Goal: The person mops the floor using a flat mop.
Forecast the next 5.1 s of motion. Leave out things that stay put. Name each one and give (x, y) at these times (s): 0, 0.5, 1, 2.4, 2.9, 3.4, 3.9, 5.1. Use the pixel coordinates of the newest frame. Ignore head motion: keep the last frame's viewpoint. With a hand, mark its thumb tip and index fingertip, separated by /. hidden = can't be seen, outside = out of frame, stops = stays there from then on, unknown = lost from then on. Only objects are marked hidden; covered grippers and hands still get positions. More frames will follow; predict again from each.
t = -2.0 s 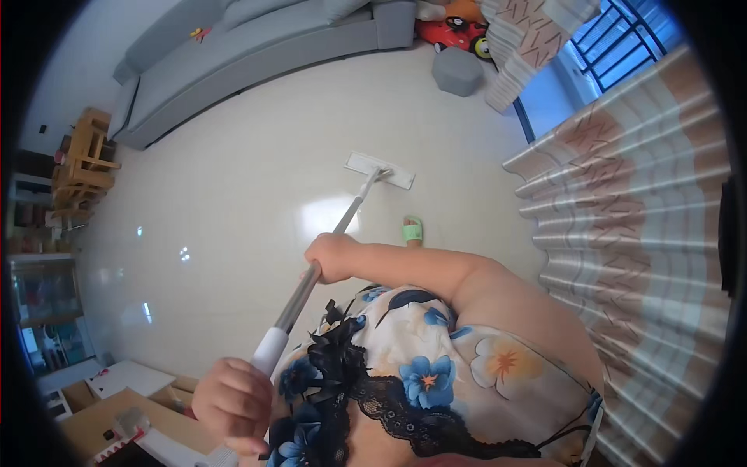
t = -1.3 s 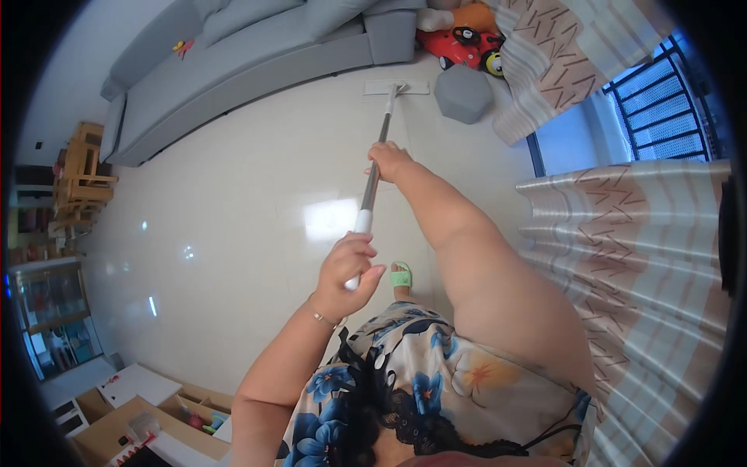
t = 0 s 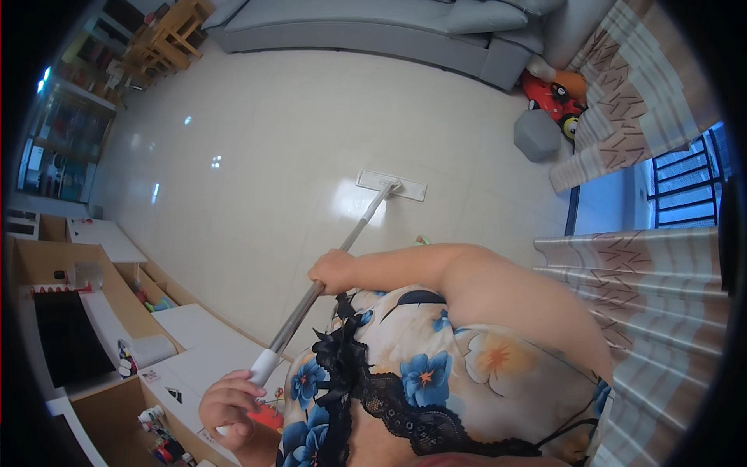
white flat mop with metal handle: (354, 236) (375, 127) (402, 42) (324, 264) (277, 192) (242, 122) (243, 188) (207, 254)
left hand: (247, 425)/(243, 421) (318, 214)/(310, 225) (403, 62)/(399, 63) outside (289, 307)/(289, 327) (255, 148)/(252, 156) (215, 267)/(253, 291) (181, 357)/(198, 374)
right hand: (318, 293)/(325, 283) (355, 172)/(359, 169) (395, 79)/(394, 77) (364, 331)/(360, 326) (312, 237)/(313, 232) (274, 149)/(272, 148) (294, 229)/(291, 228) (263, 291)/(262, 289)

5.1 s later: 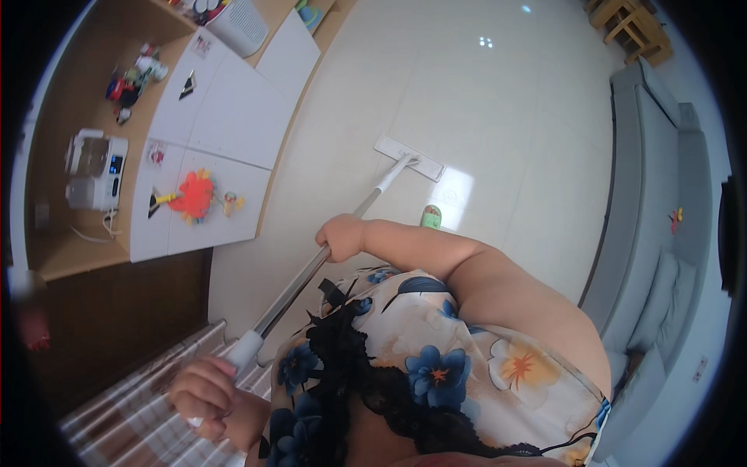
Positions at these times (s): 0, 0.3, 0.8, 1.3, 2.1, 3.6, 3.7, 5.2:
white flat mop with metal handle: (361, 210) (426, 91) (453, 68) (437, 125) (557, 62) (627, 146) (629, 144) (657, 126)
left hand: (222, 424)/(216, 414) (334, 179)/(324, 194) (398, 129)/(392, 139) (227, 199)/(231, 208) (563, 11)/(534, 18) (623, 62)/(611, 57) (622, 56)/(612, 51) unknown
right hand: (328, 259)/(331, 250) (395, 138)/(394, 133) (424, 111)/(427, 106) (386, 180)/(395, 173) (503, 90)/(502, 90) (576, 144)/(576, 153) (580, 140)/(579, 150) (607, 122)/(607, 132)

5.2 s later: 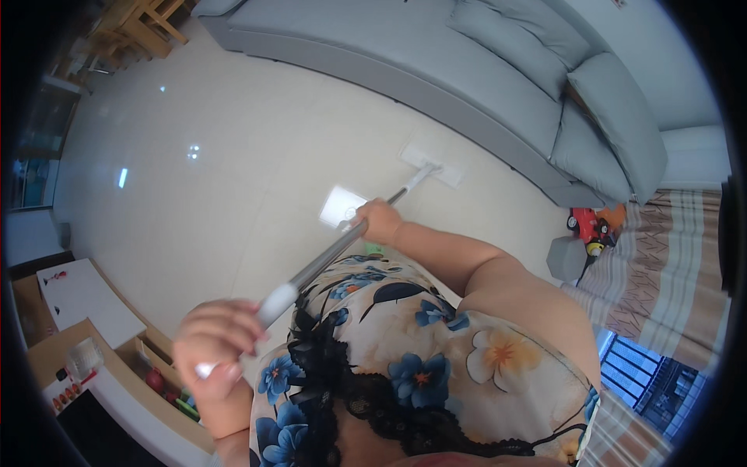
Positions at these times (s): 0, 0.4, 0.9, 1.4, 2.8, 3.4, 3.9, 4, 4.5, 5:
white flat mop with metal handle: (383, 208) (395, 219) (429, 200) (260, 305) (247, 70) (226, 108) (190, 228) (186, 236) (161, 141) (184, 65)
left hand: (240, 374)/(233, 367) (230, 458)/(213, 429) (343, 330)/(335, 327) (158, 456)/(154, 446) (190, 126)/(189, 122) (156, 192)/(154, 201) (143, 434)/(158, 439) (153, 439)/(161, 442) (110, 220)/(115, 234) (181, 81)/(175, 84)
right hand: (352, 227)/(363, 225) (346, 245)/(358, 244) (410, 212)/(419, 214) (274, 304)/(282, 300) (262, 108)/(271, 104) (259, 144)/(259, 139) (231, 279)/(232, 273) (227, 288)/(226, 282) (183, 187)/(189, 180) (203, 95)/(204, 90)

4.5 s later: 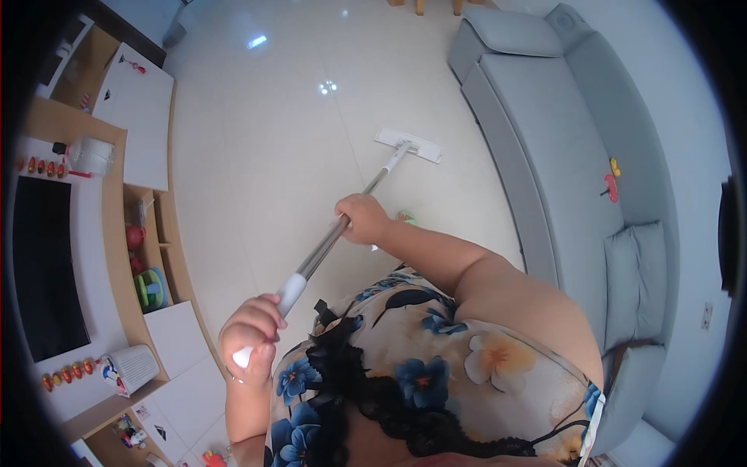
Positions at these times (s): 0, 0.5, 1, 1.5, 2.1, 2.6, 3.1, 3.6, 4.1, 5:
white flat mop with metal handle: (366, 193) (435, 73) (425, 92) (347, 268) (299, 282) (273, 152) (272, 144) (290, 288) (276, 351) (192, 166)
left hand: (274, 349)/(266, 349) (442, 136)/(434, 133) (423, 161)/(409, 161) (353, 450)/(330, 446) (325, 466)/(312, 462) (280, 236)/(273, 248) (286, 213)/(285, 220) outside outside (152, 245)/(145, 227)
right hand: (333, 222)/(344, 217) (415, 112)/(419, 107) (398, 140)/(406, 133) (350, 300)/(345, 291) (318, 325)/(318, 319) (290, 193)/(288, 191) (295, 173)/(291, 169) (331, 340)/(326, 331) (321, 381)/(318, 377) (210, 202)/(210, 199)

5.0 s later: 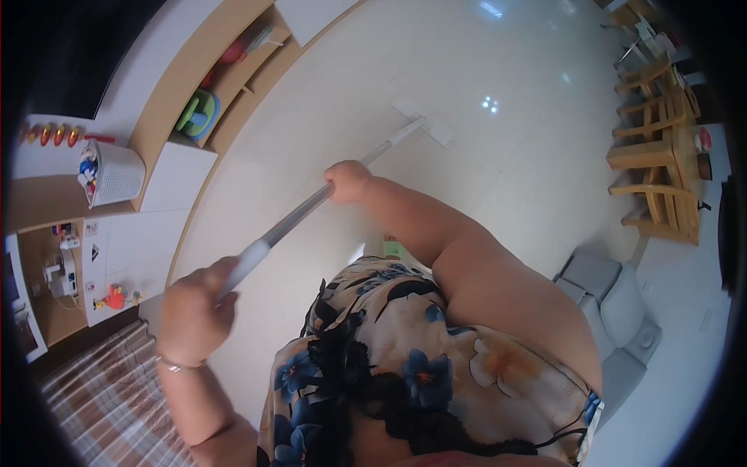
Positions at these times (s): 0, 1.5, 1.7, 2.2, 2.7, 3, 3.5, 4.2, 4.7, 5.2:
white flat mop with metal handle: (357, 167) (430, 68) (479, 38) (490, 35) (476, 47) (492, 32) (522, 7) (479, 11) outside outside
left hand: (229, 300)/(231, 260) (301, 80)/(323, 55) (420, 29)/(434, 15) (436, 20)/(447, 4) outside outside outside outside unknown
right hand: (330, 195)/(333, 187) (384, 100)/(389, 100) (431, 66)/(439, 67) (441, 62)/(446, 63) (400, 89)/(410, 95) (427, 70)/(436, 79) (468, 28)/(473, 35) (425, 59)/(424, 59) (404, 33)/(401, 36) outside

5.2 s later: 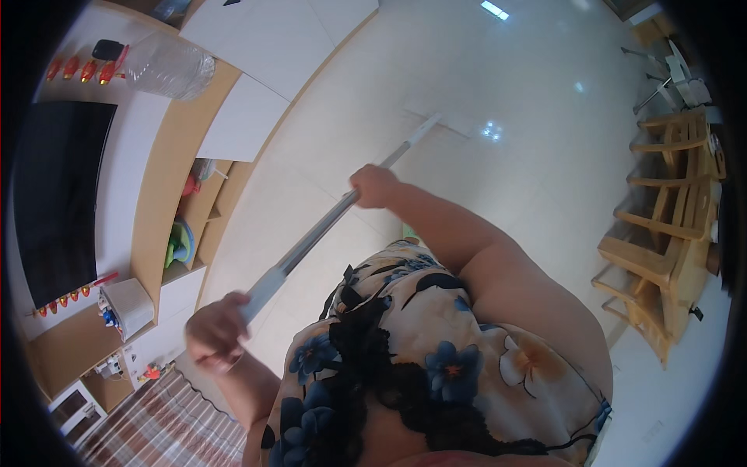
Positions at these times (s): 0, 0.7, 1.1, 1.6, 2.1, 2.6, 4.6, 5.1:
white flat mop with metal handle: (384, 166) (444, 212) (405, 351) (481, 344) (596, 266) (587, 306) (607, 364) (595, 366)
left hand: (229, 362)/(230, 359) (324, 353)/(312, 358) outside outside (560, 343)/(548, 348) (555, 377)/(541, 380) (602, 372)/(608, 365) (592, 371)/(597, 365)
right hand: (355, 198)/(358, 191) (413, 219)/(415, 212) (360, 337)/(369, 325) (419, 339)/(425, 330) (554, 252)/(555, 249) (543, 289)/(546, 284) (594, 345)/(595, 346) (574, 348)/(578, 346)

